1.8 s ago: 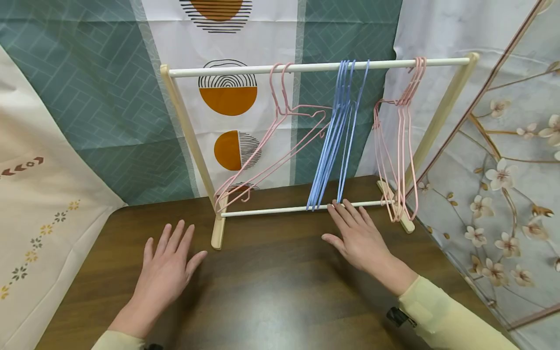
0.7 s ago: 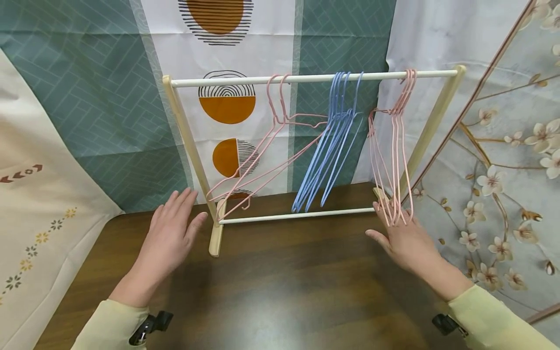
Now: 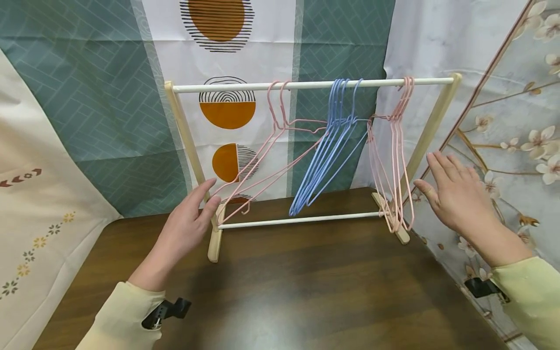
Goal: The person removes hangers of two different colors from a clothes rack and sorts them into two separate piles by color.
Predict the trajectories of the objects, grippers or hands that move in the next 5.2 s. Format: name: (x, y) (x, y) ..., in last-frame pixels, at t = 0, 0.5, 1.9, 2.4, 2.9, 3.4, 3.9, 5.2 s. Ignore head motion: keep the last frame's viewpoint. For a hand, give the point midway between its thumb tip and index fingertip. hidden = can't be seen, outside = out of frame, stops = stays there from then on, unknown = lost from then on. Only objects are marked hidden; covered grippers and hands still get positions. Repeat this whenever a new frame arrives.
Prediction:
pink wire hanger: (270, 157) (270, 157) (262, 159) (260, 161) (262, 162) (257, 157) (235, 158) (181, 196)
left hand: (214, 188) (225, 188) (225, 190) (230, 190) (238, 185) (230, 183) (205, 193) (139, 235)
right hand: (421, 167) (426, 100) (395, 78) stops

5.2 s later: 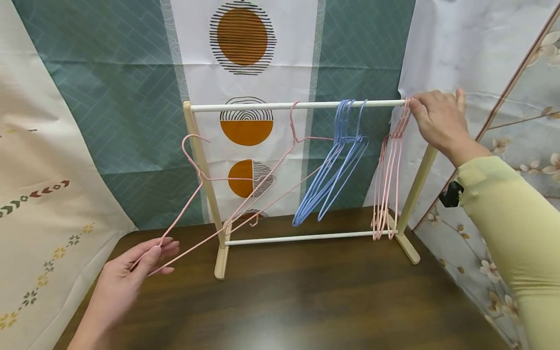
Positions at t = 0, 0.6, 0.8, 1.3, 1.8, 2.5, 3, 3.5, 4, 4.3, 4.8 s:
pink wire hanger: (204, 208) (184, 225) (184, 228) (181, 252) (176, 276) (182, 291) stops
left hand: (162, 246) (133, 259) (131, 263) (112, 289) (108, 303) (109, 312) (109, 309) (116, 312) (120, 305) (129, 290) (164, 248)

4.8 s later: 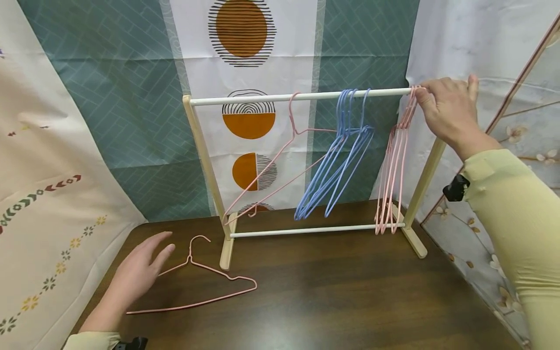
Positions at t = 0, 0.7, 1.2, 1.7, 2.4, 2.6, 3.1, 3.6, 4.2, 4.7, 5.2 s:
pink wire hanger with small hooks: (287, 162) (287, 162) (287, 162) (289, 163) (293, 162) (292, 163) (292, 164) (287, 156) (276, 159) (255, 165) (229, 182)
left hand: (170, 240) (205, 213) (229, 208) (241, 202) (254, 197) (252, 197) (248, 195) (242, 194) (228, 197) (194, 207) (161, 223)

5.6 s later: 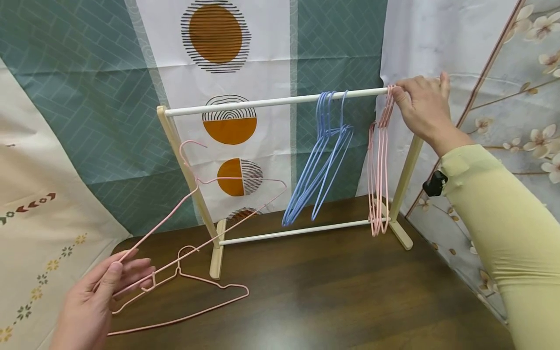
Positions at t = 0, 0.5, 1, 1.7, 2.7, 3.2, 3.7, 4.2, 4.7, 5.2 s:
pink wire hanger with small hooks: (201, 216) (191, 245) (178, 269) (172, 287) (171, 295) stops
left hand: (126, 257) (105, 285) (83, 308) (76, 313) (86, 314) (92, 316) (95, 319) (101, 321) (115, 292) (148, 268)

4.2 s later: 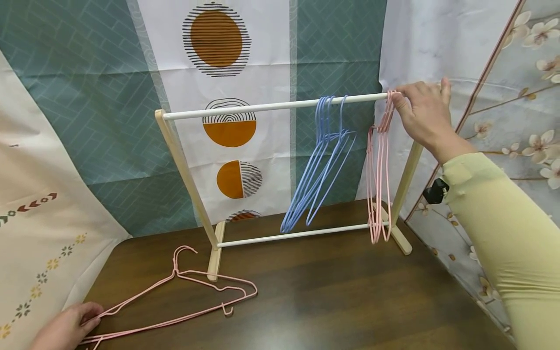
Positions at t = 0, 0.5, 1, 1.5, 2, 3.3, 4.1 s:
left hand: (98, 321) (113, 293) (146, 269) (191, 249) (229, 236) (287, 210) (304, 210)

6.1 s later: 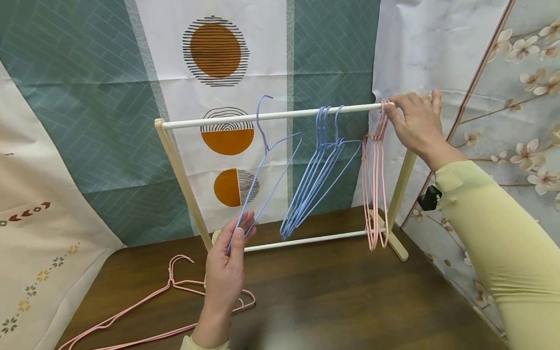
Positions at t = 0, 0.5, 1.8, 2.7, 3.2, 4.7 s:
blue wire hanger: (266, 179) (252, 189) (266, 224) (305, 262) (339, 274) (360, 292)
left hand: (243, 222) (217, 235) (227, 254) (270, 274) (297, 286) (313, 297)

